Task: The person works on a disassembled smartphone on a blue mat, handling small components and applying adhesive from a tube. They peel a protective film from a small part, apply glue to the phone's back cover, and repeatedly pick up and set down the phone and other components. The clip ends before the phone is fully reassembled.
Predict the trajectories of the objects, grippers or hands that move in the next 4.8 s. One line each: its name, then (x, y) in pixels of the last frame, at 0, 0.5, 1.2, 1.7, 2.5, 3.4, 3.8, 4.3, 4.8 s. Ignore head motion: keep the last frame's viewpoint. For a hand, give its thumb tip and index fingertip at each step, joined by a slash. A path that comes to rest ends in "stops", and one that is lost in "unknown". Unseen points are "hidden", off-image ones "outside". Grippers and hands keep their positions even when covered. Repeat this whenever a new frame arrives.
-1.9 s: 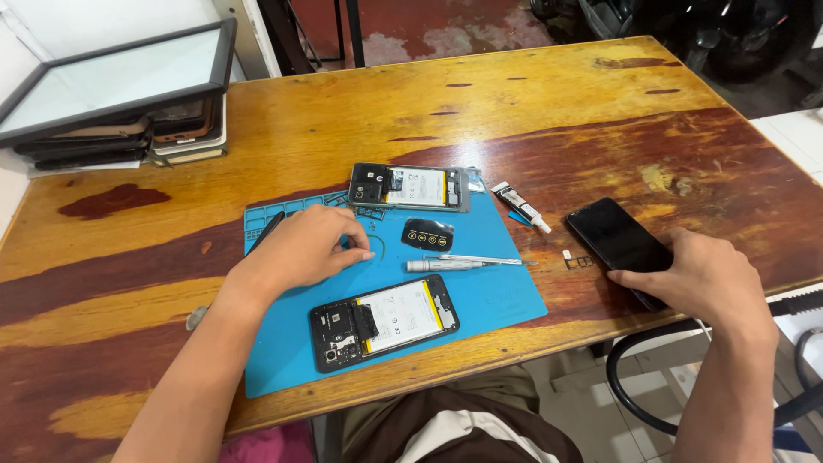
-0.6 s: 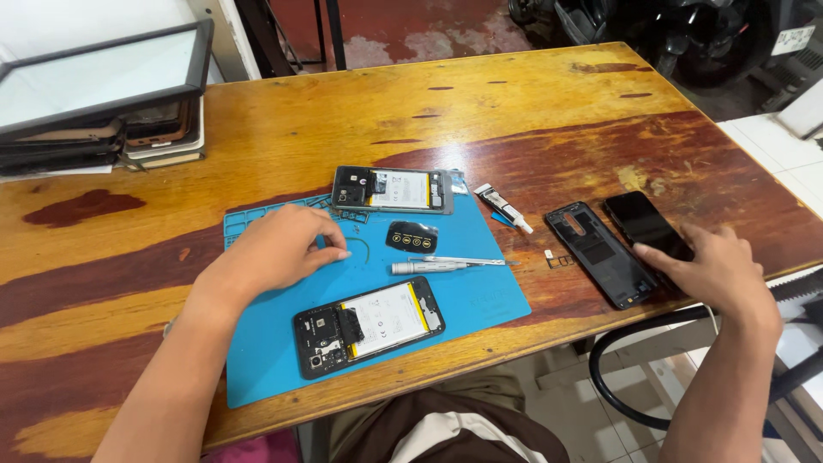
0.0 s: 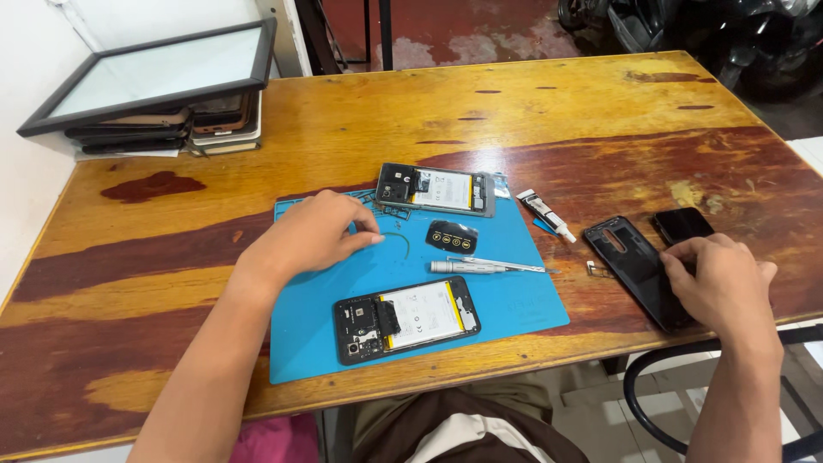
black phone back cover: (637, 273) (598, 213) (440, 212) (440, 217) (436, 218) (377, 232) (387, 216) stops
left hand: (376, 242)/(373, 234) (385, 218)/(374, 208) (401, 216)/(406, 163) (405, 214)/(413, 165) (401, 206)/(408, 170) (349, 242)/(346, 194) (414, 230)/(419, 216) (427, 229)/(421, 224) (427, 231)/(423, 227)
right hand: (668, 259)/(673, 256) (634, 186)/(636, 180) (441, 187)/(443, 199) (440, 194)/(436, 204) (435, 203)/(431, 195) (445, 230)/(440, 224) (436, 237)/(434, 234) (443, 248)/(438, 238) (443, 248)/(439, 239)

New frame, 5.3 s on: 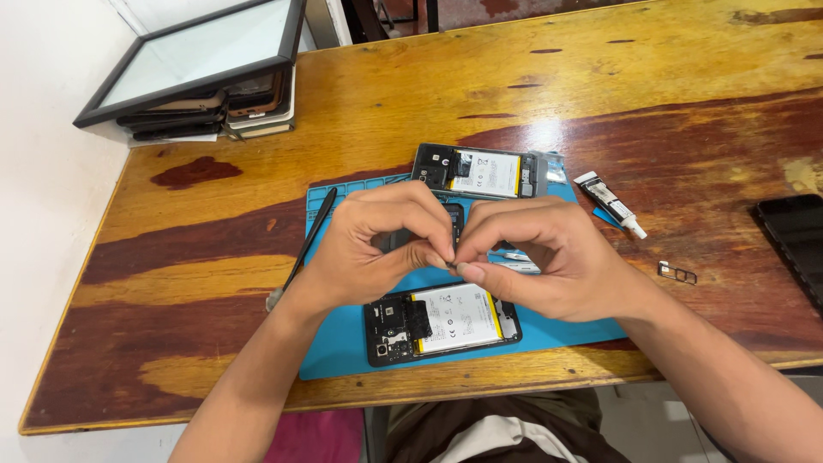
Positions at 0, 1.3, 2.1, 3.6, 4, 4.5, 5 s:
black phone back cover: (406, 231) (402, 220) (390, 242) stops
white and black glue tube: (608, 203) (608, 203) (608, 203) (546, 176) (512, 194) (524, 191) (507, 207)
small white tube cap: (639, 231) (639, 231) (639, 231) (512, 224) (460, 228) (460, 217) (437, 218)
tiny dark phone button piece: (453, 265) (472, 224) (460, 244) (410, 281) stops
left hand: (450, 256)/(446, 251) (401, 260)/(403, 196) (450, 252)/(453, 243) (441, 263)/(444, 234) (456, 246)/(452, 238) (456, 220)/(455, 249) (426, 206)/(421, 255)
right hand: (468, 277)/(462, 270) (485, 238)/(481, 232) (466, 256)/(467, 254) (531, 201)/(522, 184) (496, 208)/(490, 193) (508, 207)/(502, 190) (493, 215)/(489, 198)

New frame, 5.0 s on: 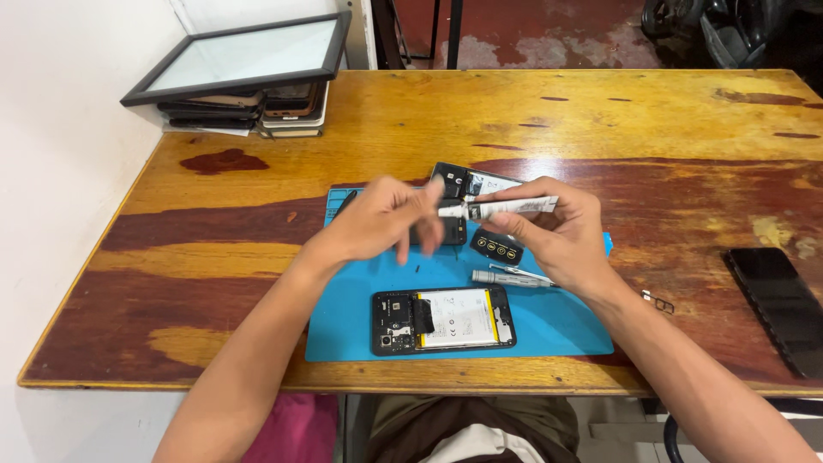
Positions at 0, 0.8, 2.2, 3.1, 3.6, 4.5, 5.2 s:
white and black glue tube: (512, 207) (487, 215) (514, 215) (534, 318) (498, 305) stops
small white tube cap: (450, 212) (436, 217) hidden (393, 254) stops
tiny dark phone button piece: (417, 269) (417, 269) (422, 276) (432, 274) (432, 276) (430, 281) (429, 282)
left hand: (443, 199)/(431, 244) (440, 220)/(440, 218) (421, 278)/(420, 267) (424, 276)/(447, 295) (417, 277)/(441, 292) (418, 277)/(437, 298) (413, 282)/(431, 304)
right hand: (498, 215)/(496, 201) (480, 221)/(472, 203) (506, 217)/(499, 212) (516, 323)/(521, 297) (485, 312)/(492, 289) stops

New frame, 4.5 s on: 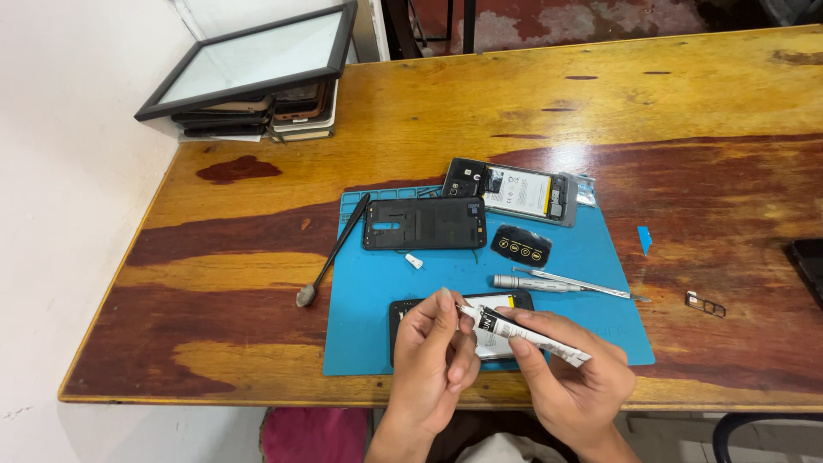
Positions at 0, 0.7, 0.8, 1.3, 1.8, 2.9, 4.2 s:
white and black glue tube: (527, 336) (530, 337) (532, 337) (531, 335) (529, 336) (532, 340) (558, 296)
tiny dark phone button piece: (454, 300) (453, 301) (453, 301) (453, 303) (453, 305) (454, 306) (339, 305)
left hand: (440, 294)/(463, 316) (435, 299)/(456, 323) (435, 299)/(457, 327) (437, 301)/(460, 327) (439, 304)/(460, 331) (439, 303)/(458, 329) (327, 304)/(352, 312)
right hand: (517, 337)/(522, 312) (523, 336)/(525, 313) (528, 336)/(527, 312) (530, 331)/(529, 313) (530, 331)/(529, 313) (532, 337)/(531, 316) (574, 311)/(578, 294)

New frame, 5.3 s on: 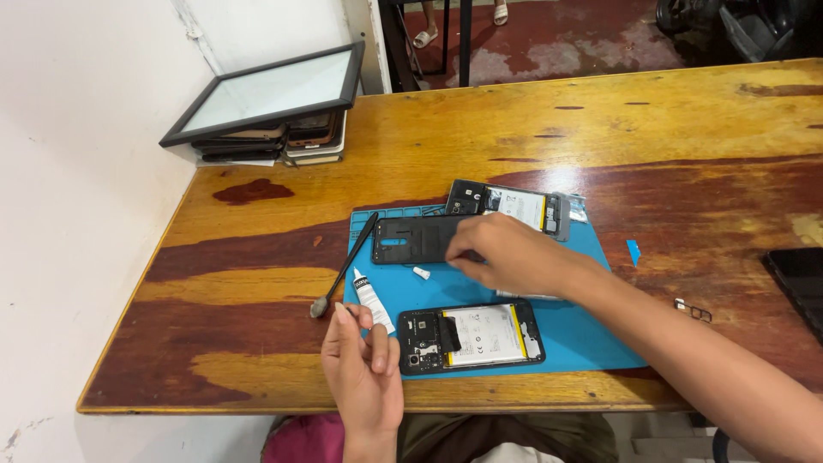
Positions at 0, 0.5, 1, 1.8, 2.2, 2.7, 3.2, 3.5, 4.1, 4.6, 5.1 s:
tiny dark phone button piece: (347, 309) (359, 311) (414, 323) (488, 332) (493, 332) (495, 337) (498, 338) (501, 340) (500, 345) stops
left hand: (334, 314)/(361, 324) (347, 314)/(371, 322) (403, 330)/(430, 340) (477, 331)/(493, 350) (486, 335)/(498, 351) (487, 339)/(496, 353) (488, 340)/(500, 354) (489, 342)/(499, 349) (488, 347)/(499, 348) (486, 347)/(489, 340) (487, 350)/(491, 349)
right hand: (459, 269)/(452, 261) (468, 282)/(464, 279) (462, 326)/(457, 314) (501, 335)/(499, 323) (500, 337)/(506, 323) (501, 349)/(505, 326) (505, 351)/(510, 326) (506, 350)/(517, 327) (505, 353)/(514, 333) (500, 360)/(508, 338) (504, 358)/(513, 335)

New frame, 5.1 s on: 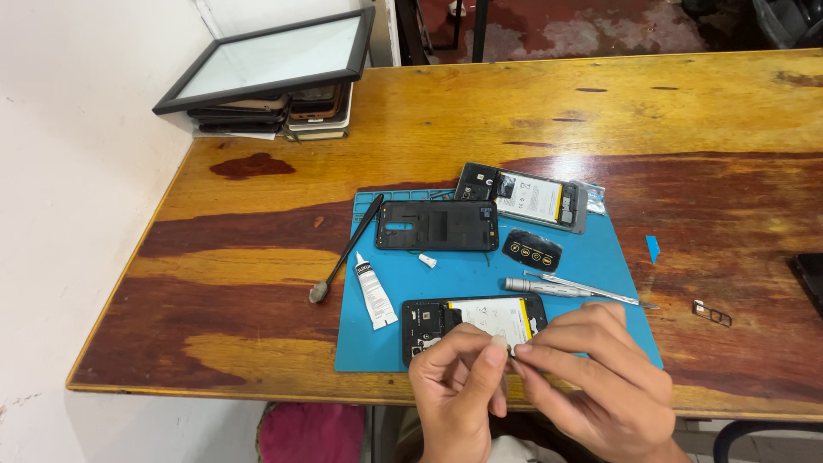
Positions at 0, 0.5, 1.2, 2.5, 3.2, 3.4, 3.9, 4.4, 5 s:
tiny dark phone button piece: (509, 352) (511, 355) (513, 355) (515, 355) (515, 356) (515, 357) (515, 357) (511, 350) (498, 281)
left hand: (496, 350)/(500, 349) (500, 350)/(506, 357) (500, 349)/(506, 359) (503, 353)/(508, 361) (502, 352)/(508, 362) (503, 352)/(509, 362) (504, 353)/(510, 363) (498, 350)/(503, 362) (378, 306)/(384, 306)
right hand: (516, 363)/(529, 340) (519, 369)/(528, 347) (520, 368)/(530, 346) (517, 368)/(532, 342) (517, 369)/(534, 346) (519, 370)/(532, 348) (520, 370)/(534, 347) (517, 361)/(529, 343) (514, 301)/(507, 287)

